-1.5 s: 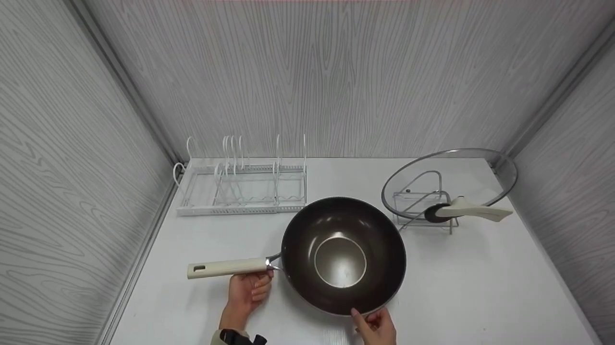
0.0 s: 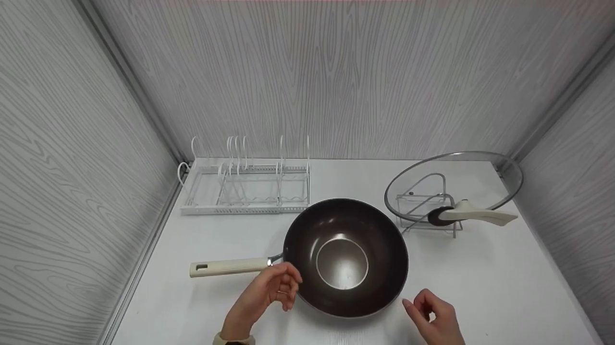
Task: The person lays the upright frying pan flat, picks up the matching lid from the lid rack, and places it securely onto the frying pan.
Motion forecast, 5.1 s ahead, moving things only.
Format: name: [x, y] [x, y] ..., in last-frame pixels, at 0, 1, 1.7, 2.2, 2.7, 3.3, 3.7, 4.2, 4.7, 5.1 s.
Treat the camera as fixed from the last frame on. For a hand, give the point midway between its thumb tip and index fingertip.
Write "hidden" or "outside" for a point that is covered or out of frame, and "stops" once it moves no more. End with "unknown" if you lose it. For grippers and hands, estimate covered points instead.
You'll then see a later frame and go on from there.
glass lid with cream handle: [454, 188] [454, 188] [454, 188] [454, 188] [454, 188] [454, 188] [456, 188] [460, 187] [476, 176] [499, 168]
left hand: [289, 269] [338, 234] [374, 204] [411, 209] [428, 216] [428, 217] [424, 217] stops
right hand: [406, 299] [468, 243] [478, 218] [472, 210] [468, 206] [466, 204] [468, 205] [472, 205] [485, 195] [500, 192]

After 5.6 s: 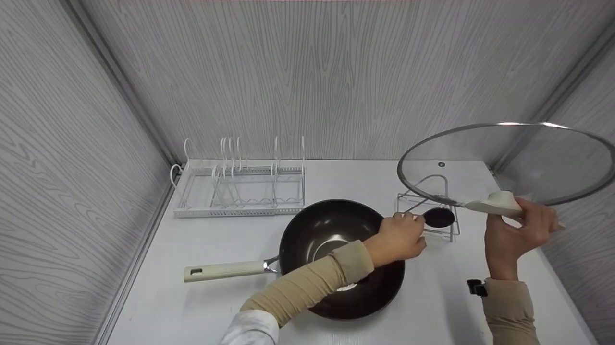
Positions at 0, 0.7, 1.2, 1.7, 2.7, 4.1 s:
glass lid with cream handle: [506, 167] [507, 174] [508, 178] [499, 192] [466, 222] [388, 214]
left hand: [415, 227] [377, 260] [332, 267] [281, 254] [254, 261] [251, 263]
right hand: [504, 195] [507, 204] [511, 212] [506, 225] [481, 257] [426, 221]

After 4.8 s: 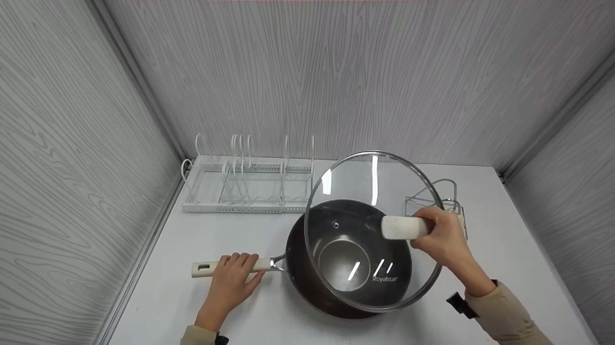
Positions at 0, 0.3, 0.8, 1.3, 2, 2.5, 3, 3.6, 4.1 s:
glass lid with cream handle: [375, 232] [369, 237] [359, 249] [354, 257] [351, 259] stops
right hand: [410, 226] [399, 227] [385, 236] [376, 239] [372, 240] [369, 237] [367, 241] stops

